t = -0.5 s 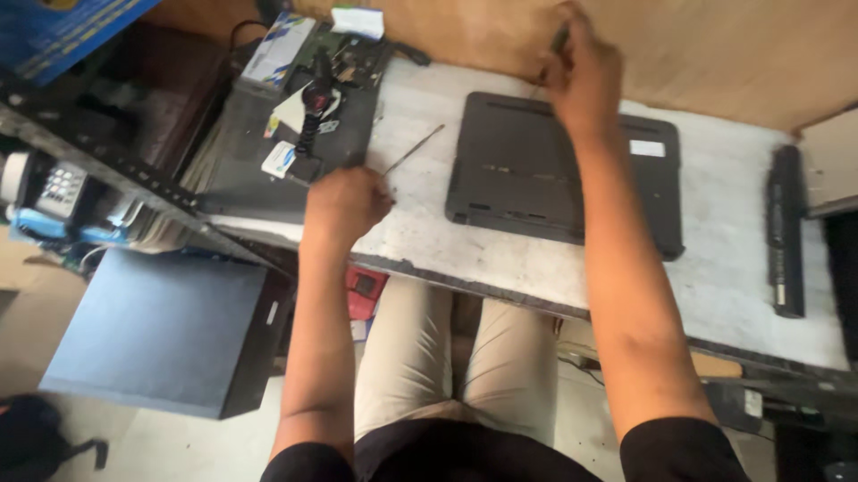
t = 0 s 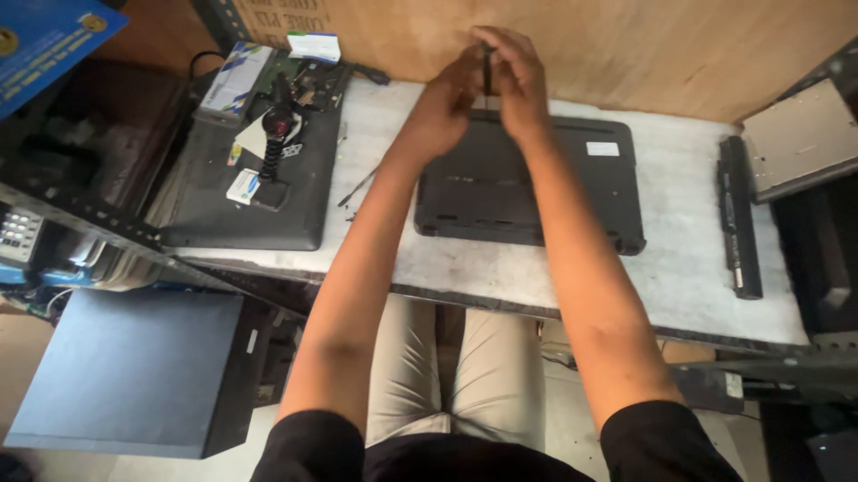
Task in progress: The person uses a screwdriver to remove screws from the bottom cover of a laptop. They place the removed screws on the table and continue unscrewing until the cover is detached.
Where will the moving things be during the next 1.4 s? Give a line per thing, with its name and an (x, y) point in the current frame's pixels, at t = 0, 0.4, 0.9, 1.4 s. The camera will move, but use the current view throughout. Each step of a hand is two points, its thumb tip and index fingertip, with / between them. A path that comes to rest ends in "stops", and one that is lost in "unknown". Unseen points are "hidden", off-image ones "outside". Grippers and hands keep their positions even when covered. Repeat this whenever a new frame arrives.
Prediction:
left hand: (468, 92)/(477, 54) (497, 89)/(506, 63) (497, 93)/(498, 70) (494, 94)/(499, 73)

